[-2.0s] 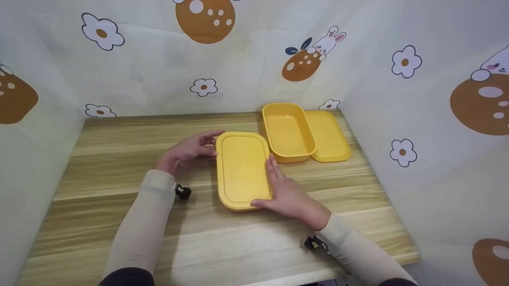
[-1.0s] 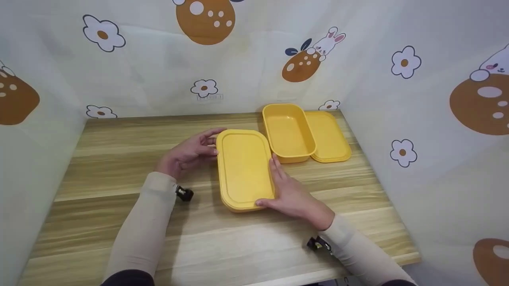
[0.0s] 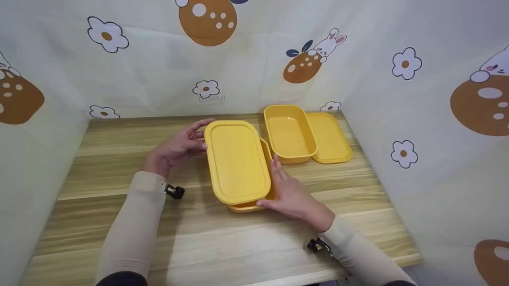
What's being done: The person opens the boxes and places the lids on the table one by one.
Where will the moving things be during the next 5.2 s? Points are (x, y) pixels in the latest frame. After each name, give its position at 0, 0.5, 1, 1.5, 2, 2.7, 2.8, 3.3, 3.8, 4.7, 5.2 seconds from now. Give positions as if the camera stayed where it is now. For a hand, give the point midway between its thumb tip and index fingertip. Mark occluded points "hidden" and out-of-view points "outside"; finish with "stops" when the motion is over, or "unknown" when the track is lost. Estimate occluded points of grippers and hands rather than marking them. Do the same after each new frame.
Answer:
yellow plastic lid: (237, 160) (222, 157) (206, 151) (191, 148) (179, 146) (161, 144) (159, 143) (148, 144) (140, 145) (135, 144) (132, 143)
left hand: (209, 137) (194, 133) (174, 129) (161, 124) (148, 120) (136, 114) (134, 114) (128, 113) (124, 112) (120, 111) (120, 110)

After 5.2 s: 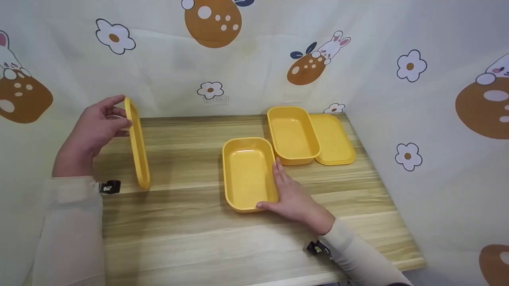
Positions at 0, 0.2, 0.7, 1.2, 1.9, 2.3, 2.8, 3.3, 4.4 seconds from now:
yellow plastic lid: (138, 143) (134, 142) (132, 137) (131, 135) (141, 138) (145, 138) (150, 139) (154, 141) (155, 142)
left hand: (126, 110) (124, 109) (127, 104) (135, 105) (150, 105) (154, 106) (158, 109) (163, 112) (165, 118)

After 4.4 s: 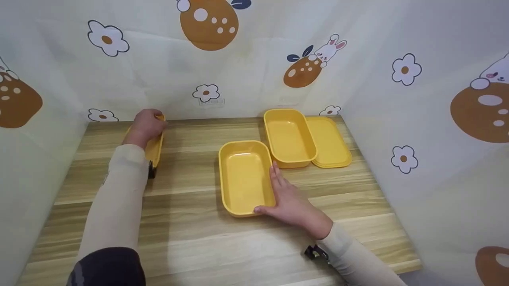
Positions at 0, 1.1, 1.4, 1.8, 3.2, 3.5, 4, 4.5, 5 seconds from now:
yellow plastic lid: (150, 146) (139, 150) stops
left hand: (160, 121) (164, 128) (164, 129) (165, 130) (166, 137) (164, 137) (174, 130) (207, 143) (221, 154)
right hand: (260, 190) (260, 189) (260, 190) (260, 189) (261, 190) (261, 190) (261, 189) (272, 181) (272, 185)

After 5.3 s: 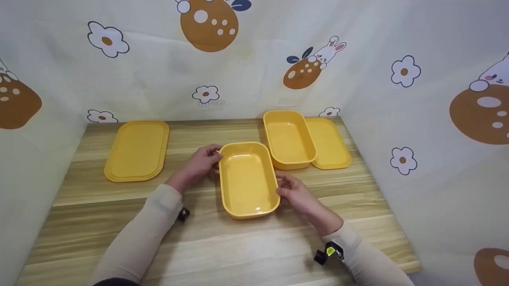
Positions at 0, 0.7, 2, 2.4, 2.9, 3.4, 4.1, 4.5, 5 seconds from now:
yellow plastic box: (249, 180) (249, 180) (240, 168) (228, 159) (217, 152) (205, 147) (190, 140) (186, 138) (185, 136)
left hand: (222, 155) (222, 154) (211, 143) (199, 135) (186, 129) (174, 128) (160, 122) (157, 119) (156, 118)
right hand: (270, 186) (270, 186) (264, 176) (253, 167) (242, 159) (228, 152) (213, 144) (210, 143) (207, 141)

